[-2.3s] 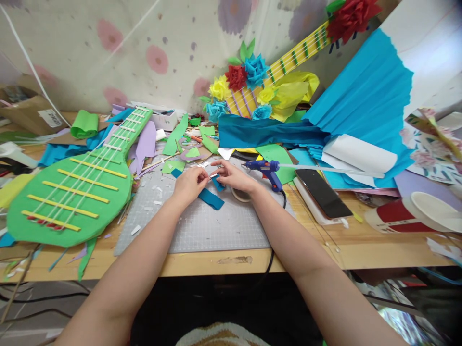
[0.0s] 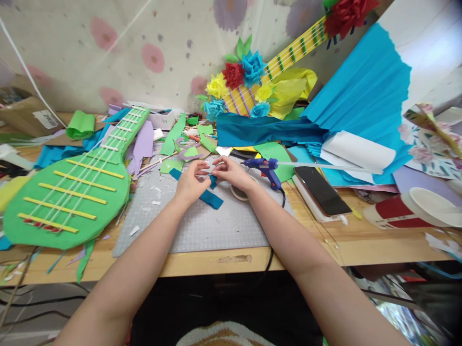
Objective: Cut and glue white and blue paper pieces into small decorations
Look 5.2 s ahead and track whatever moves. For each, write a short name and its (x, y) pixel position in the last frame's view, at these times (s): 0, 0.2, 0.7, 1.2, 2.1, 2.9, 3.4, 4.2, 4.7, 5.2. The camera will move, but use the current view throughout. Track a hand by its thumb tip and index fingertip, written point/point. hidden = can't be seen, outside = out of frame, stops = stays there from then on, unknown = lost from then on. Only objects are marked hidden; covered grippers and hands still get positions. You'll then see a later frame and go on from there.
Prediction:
small blue paper piece: (213, 181) (212, 180) (209, 178) (211, 176) (213, 175) (205, 162) (205, 162) (205, 166) (208, 165) (211, 166)
left hand: (209, 177)/(207, 165) (209, 175)/(208, 164) (206, 174)/(206, 165) (207, 173)/(204, 165) (210, 175)/(196, 168) (201, 165)/(193, 165) (205, 168)/(196, 164) (206, 171)/(199, 164) (209, 170)/(202, 165) (209, 170)/(205, 166)

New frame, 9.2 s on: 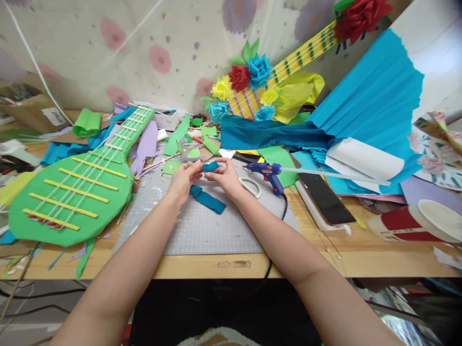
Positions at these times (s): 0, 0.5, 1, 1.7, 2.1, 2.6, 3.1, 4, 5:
small blue paper piece: (210, 167) (207, 169) (209, 170) (208, 174) (210, 175) (210, 173) (210, 175) (210, 172) (214, 177)
blue hot glue gun: (269, 172) (269, 172) (269, 172) (269, 172) (269, 172) (269, 172) (269, 172) (269, 172) (244, 176)
left hand: (203, 163)/(198, 165) (204, 170)/(190, 166) (206, 171)/(188, 167) (210, 175)/(192, 166) (210, 175)/(195, 167) (207, 173)/(191, 166) (209, 175)/(193, 168) (205, 172)/(191, 168) (211, 176)/(198, 169)
right hand: (204, 174)/(216, 162) (207, 170)/(216, 162) (208, 172)/(215, 164) (204, 171)/(212, 162) (205, 169)/(218, 162) (214, 167)/(216, 159) (218, 174)/(210, 162) (268, 193)/(279, 199) (233, 179)/(240, 188)

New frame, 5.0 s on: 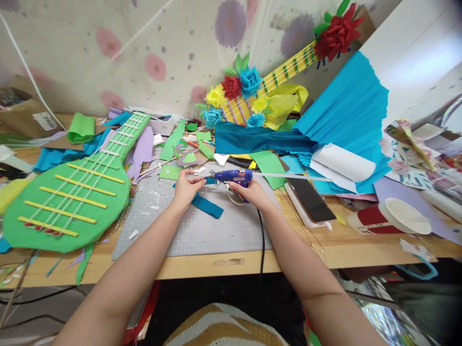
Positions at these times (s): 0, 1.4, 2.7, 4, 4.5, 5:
blue hot glue gun: (238, 180) (236, 180) (238, 180) (261, 170) (258, 174) (258, 176)
right hand: (228, 183)/(235, 191) (228, 184)/(229, 186) (230, 184)/(229, 183) (251, 172)/(254, 179) (256, 187)/(265, 182) (225, 186)/(219, 168)

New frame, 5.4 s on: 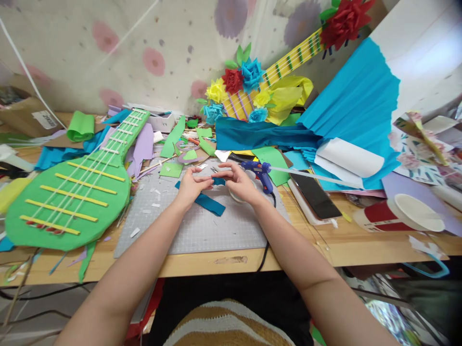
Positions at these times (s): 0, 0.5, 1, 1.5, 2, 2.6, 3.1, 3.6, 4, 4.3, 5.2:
right hand: (229, 186)/(219, 168) (231, 187)/(214, 172) (214, 171)/(217, 170) (213, 174)/(218, 169) (217, 169)/(218, 173) (215, 176)/(218, 179) (217, 180)/(218, 182) (216, 180)/(217, 182) (219, 182)/(215, 176) (219, 184)/(214, 176) (224, 179)/(221, 172)

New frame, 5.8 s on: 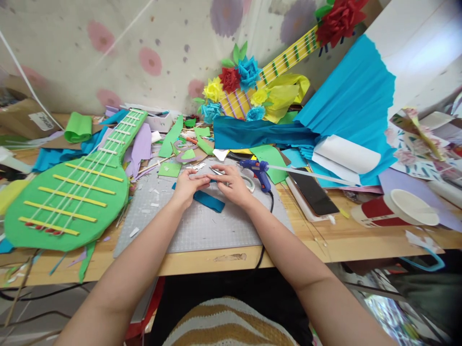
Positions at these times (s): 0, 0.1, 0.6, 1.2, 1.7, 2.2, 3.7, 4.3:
left hand: (211, 178)/(195, 172) (210, 177)/(195, 171) (207, 173)/(194, 171) (210, 175)/(192, 171) (214, 177)/(198, 170) (213, 176)/(196, 170) (213, 173)/(196, 172) (202, 166)/(194, 165)
right hand: (220, 182)/(205, 176) (220, 182)/(205, 175) (220, 182)/(206, 177) (213, 175)/(221, 168) (215, 174)/(223, 166) (215, 175)/(223, 167) (212, 181)/(220, 168) (213, 181)/(221, 168)

